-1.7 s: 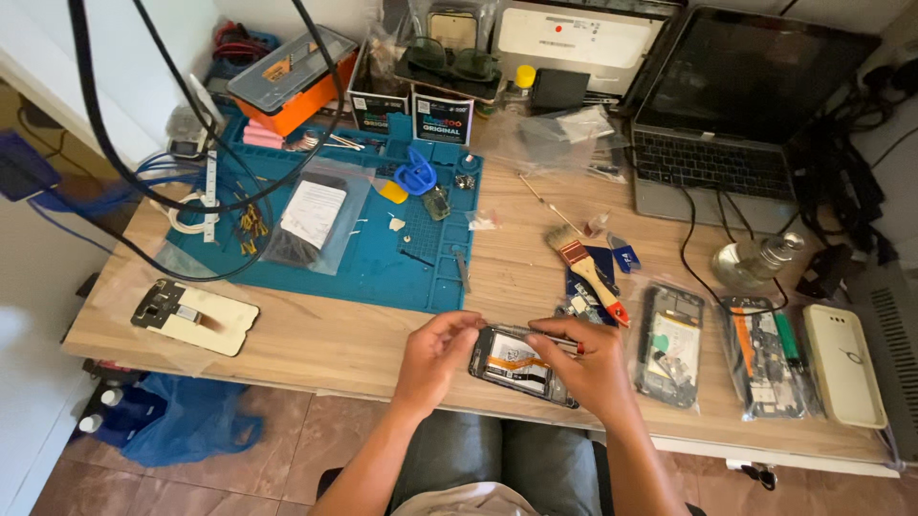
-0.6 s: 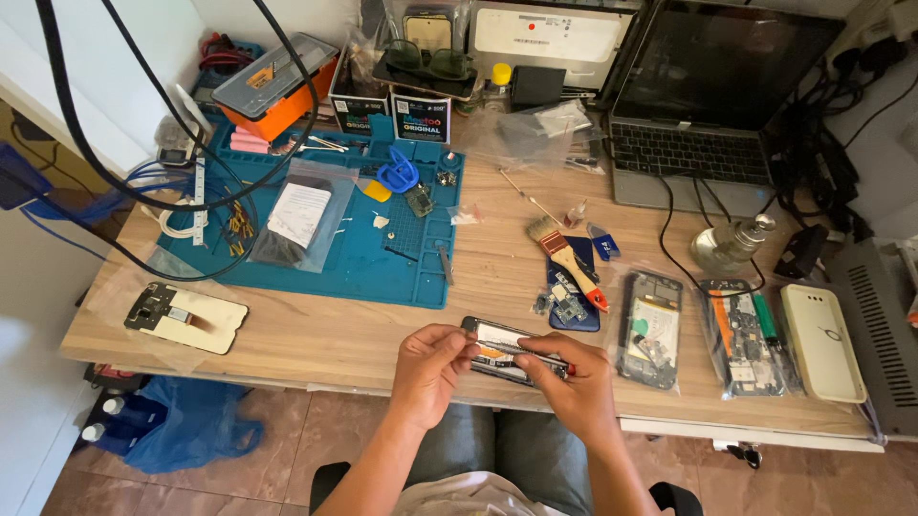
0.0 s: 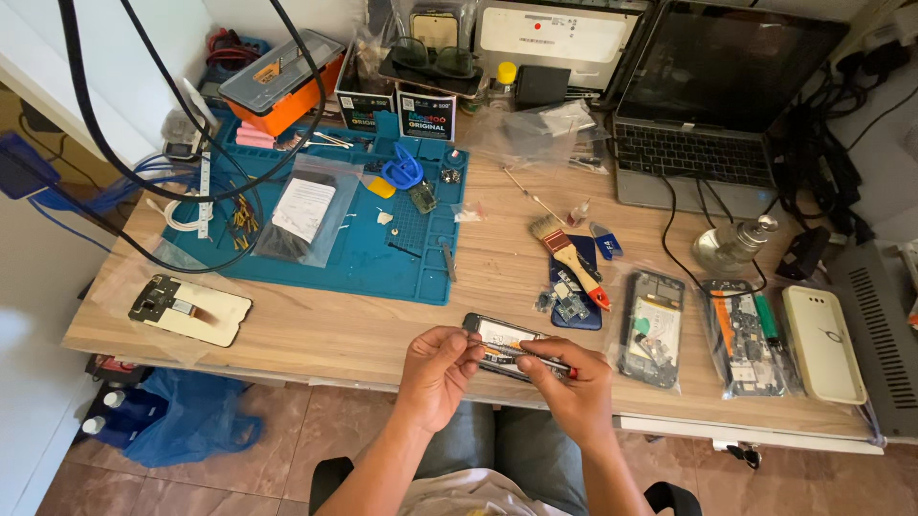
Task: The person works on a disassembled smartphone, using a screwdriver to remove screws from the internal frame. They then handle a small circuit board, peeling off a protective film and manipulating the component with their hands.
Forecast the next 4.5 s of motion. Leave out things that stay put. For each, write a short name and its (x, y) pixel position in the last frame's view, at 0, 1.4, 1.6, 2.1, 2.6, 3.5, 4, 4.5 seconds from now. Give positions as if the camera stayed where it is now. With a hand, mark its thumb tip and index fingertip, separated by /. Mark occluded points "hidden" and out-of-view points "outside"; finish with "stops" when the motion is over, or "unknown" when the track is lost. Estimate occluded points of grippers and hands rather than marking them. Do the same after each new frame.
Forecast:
opened smartphone with orange flex cable: (514, 348) (514, 348) (499, 344) (488, 341) (471, 329) (474, 359) (473, 343) (470, 339)
red-capped precision screwdriver: (525, 358) (510, 355) (491, 357) (476, 353) hidden hidden hidden hidden
left hand: (462, 338)/(467, 337) (434, 351)/(450, 338) (447, 356)/(462, 346) (451, 357)/(460, 351) stops
right hand: (520, 359)/(524, 348) (508, 359)/(512, 348) (498, 358)/(493, 353) (479, 356)/(481, 355) (466, 355)/(464, 358) (469, 355)/(461, 340) (457, 348)/(480, 337) (461, 343)/(478, 338)

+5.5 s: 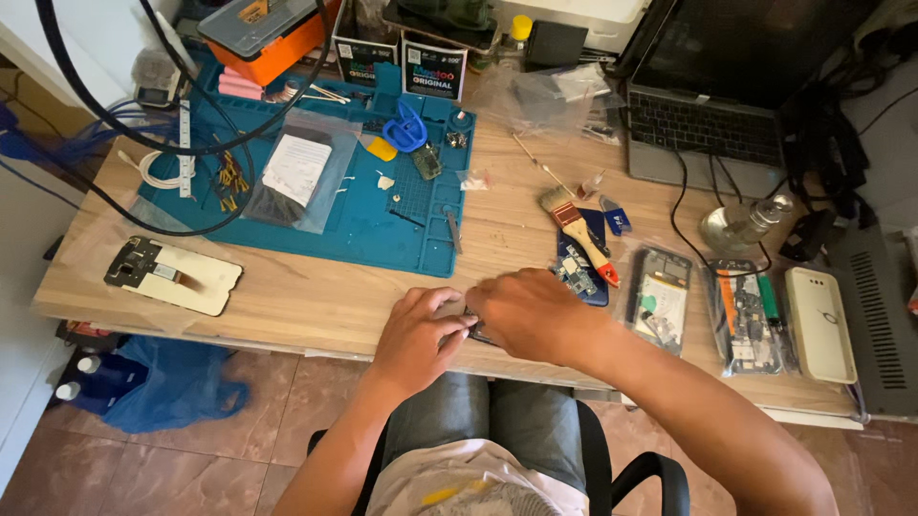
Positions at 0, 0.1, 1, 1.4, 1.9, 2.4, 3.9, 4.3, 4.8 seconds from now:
opened smartphone with orange flex cable: (478, 330) (477, 327) (476, 335) (481, 339) (481, 337) (519, 331) (528, 329) (532, 326) (539, 286)
red-capped precision screwdriver: hidden hidden hidden hidden hidden (497, 295) (505, 173) stops
left hand: (463, 333)/(468, 327) (463, 332)/(467, 330) (463, 333)/(465, 330) (461, 333)/(465, 330) (463, 334)/(466, 330) (463, 333)/(472, 328) (498, 356)/(520, 294) (500, 358)/(509, 307) (551, 346)/(523, 292)
right hand: (485, 326)/(496, 318) (485, 323)/(499, 319) (477, 329)/(487, 322) (480, 328)/(490, 325) (480, 330)/(492, 325) (500, 295)/(500, 296) (531, 456)/(523, 433) (532, 439)/(525, 420) (567, 375)/(566, 329)

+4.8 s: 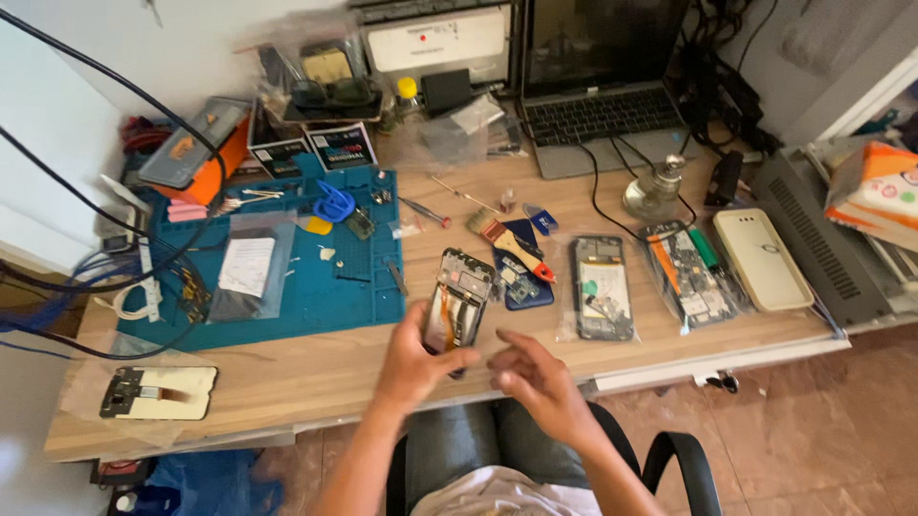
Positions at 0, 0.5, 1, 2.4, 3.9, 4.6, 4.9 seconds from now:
opened smartphone with orange flex cable: (458, 305) (458, 315) (452, 330) (442, 326) (444, 333) stops
small green circuit board: (518, 282) (518, 282) (518, 282) (517, 296) (510, 307) (513, 313) (520, 330)
left hand: (478, 355)/(450, 314) (441, 330)/(448, 322) (446, 348)/(447, 325) (432, 343)/(431, 319) (439, 346)/(438, 322) stops
right hand: (503, 378)/(499, 336) (485, 328)/(472, 310) (483, 341)/(473, 322) (518, 304)/(526, 295) (520, 327)/(531, 322) (512, 339)/(530, 289) (523, 340)/(535, 309)

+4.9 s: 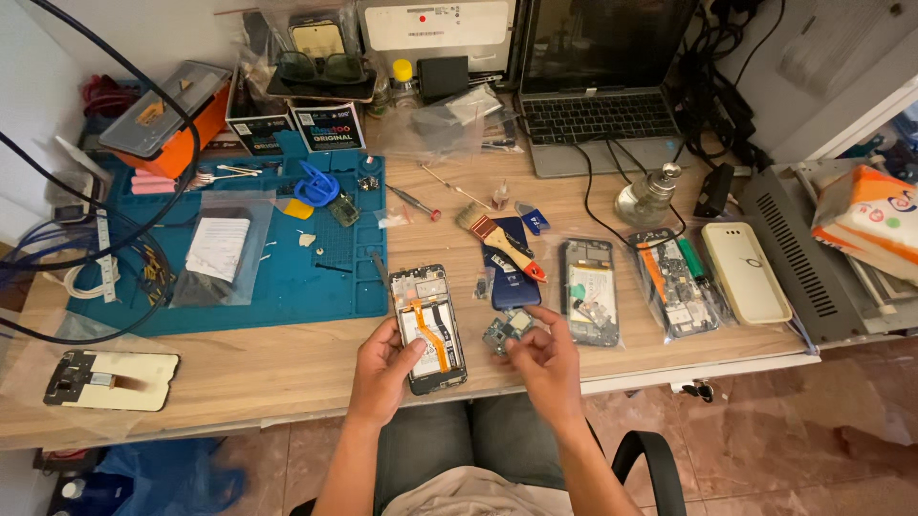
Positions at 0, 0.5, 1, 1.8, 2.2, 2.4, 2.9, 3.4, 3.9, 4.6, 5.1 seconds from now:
opened smartphone with orange flex cable: (427, 328) (427, 329) (429, 330) (431, 350) (435, 351) (433, 353) (426, 343) stops
tiny dark phone component: (480, 288) (480, 288) (480, 288) (480, 288) (480, 288) (480, 288) (480, 288) (480, 288) (460, 257) (449, 257) (440, 264)
left hand: (422, 342)/(423, 320) (421, 341)/(418, 313) (428, 342)/(422, 315) (424, 358)/(420, 326) (429, 356)/(424, 325) (418, 377)/(395, 337) (398, 413)/(389, 385) (427, 300)/(422, 278) (437, 252)/(437, 231) stops
right hand: (510, 342)/(525, 310) (496, 345)/(523, 325) (494, 348)/(523, 337) (456, 397)/(442, 389) (458, 393)/(448, 387) (456, 393)/(447, 386) (432, 409)/(432, 375) (484, 279)/(485, 264) (462, 255)/(453, 248) (442, 259)/(459, 242) (435, 258)/(438, 248)

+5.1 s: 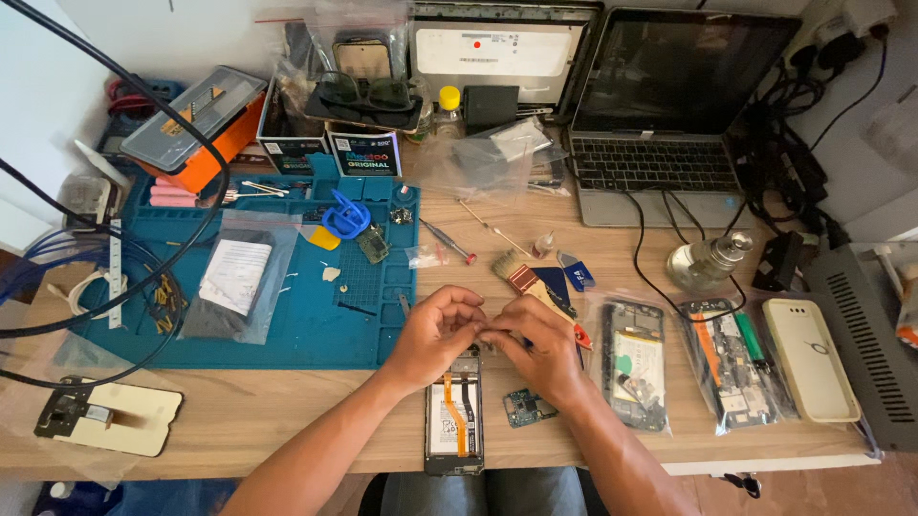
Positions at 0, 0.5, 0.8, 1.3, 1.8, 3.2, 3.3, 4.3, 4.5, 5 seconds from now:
tiny dark phone component: (483, 337) (482, 346) (491, 326) (493, 321) (491, 327) (482, 316) stops
small clear protective film: (486, 345) (484, 334) (483, 328) (488, 330) (492, 332) hidden hidden hidden hidden (497, 295)
left hand: (480, 328)/(482, 301) (475, 335)/(486, 307) (493, 341)/(501, 313) (496, 332)/(501, 321) (485, 321)/(495, 318) (463, 308)/(475, 298) (467, 318)/(479, 311) stops
right hand: (480, 333)/(485, 324) (482, 352)/(484, 351) (499, 329)/(508, 328) (501, 320)/(504, 320) (501, 331)/(500, 327) (499, 323)/(498, 312) (496, 322)/(492, 312) (519, 293)/(508, 285) (522, 295)/(523, 282) (497, 331)/(496, 316)

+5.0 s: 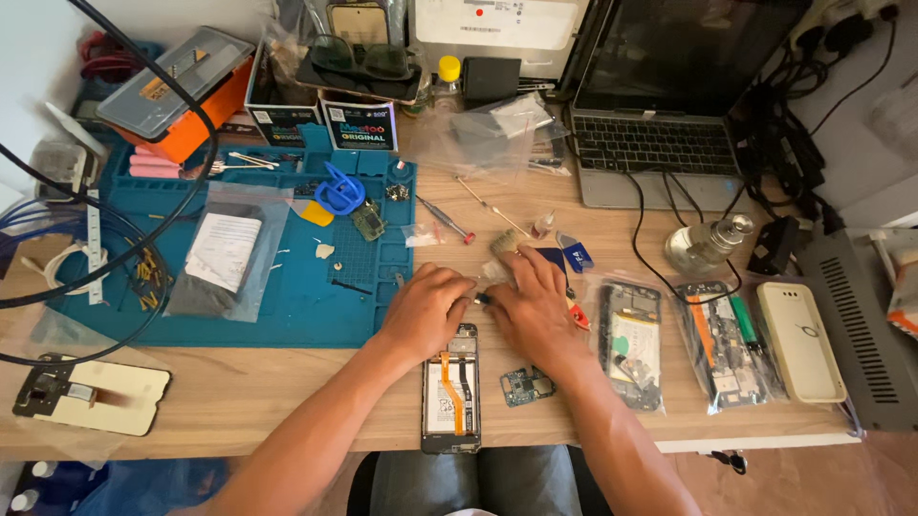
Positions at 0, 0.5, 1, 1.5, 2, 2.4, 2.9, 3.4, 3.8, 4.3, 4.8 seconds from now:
small green circuit board: (526, 386) (526, 386) (526, 386) (526, 386) (526, 386) (526, 386) (531, 386) (527, 361) (503, 305) (493, 288) (490, 298)
tiny dark phone component: (480, 298) (484, 292) (489, 293) (491, 296) (494, 301) (545, 306) (569, 362) (558, 365) (527, 311) (510, 282) (499, 284)
left hand: (466, 301)/(474, 289) (472, 300)/(483, 290) (478, 296)/(488, 286) (476, 295)/(488, 284) (485, 305)/(491, 288) (520, 373)/(507, 340) (518, 406)/(516, 369) (516, 384)/(518, 350) (494, 331)/(480, 290) (490, 318)/(476, 262) (485, 313)/(486, 278)
right hand: (495, 310)/(495, 294) (490, 299)/(492, 290) (495, 301)/(497, 287) (495, 305)/(497, 292) (495, 314)/(495, 309) (541, 309)/(547, 301) (569, 371)/(589, 355) (555, 374)/(583, 360) (517, 322)/(539, 309) (503, 288)/(521, 271) (499, 295)/(515, 268)

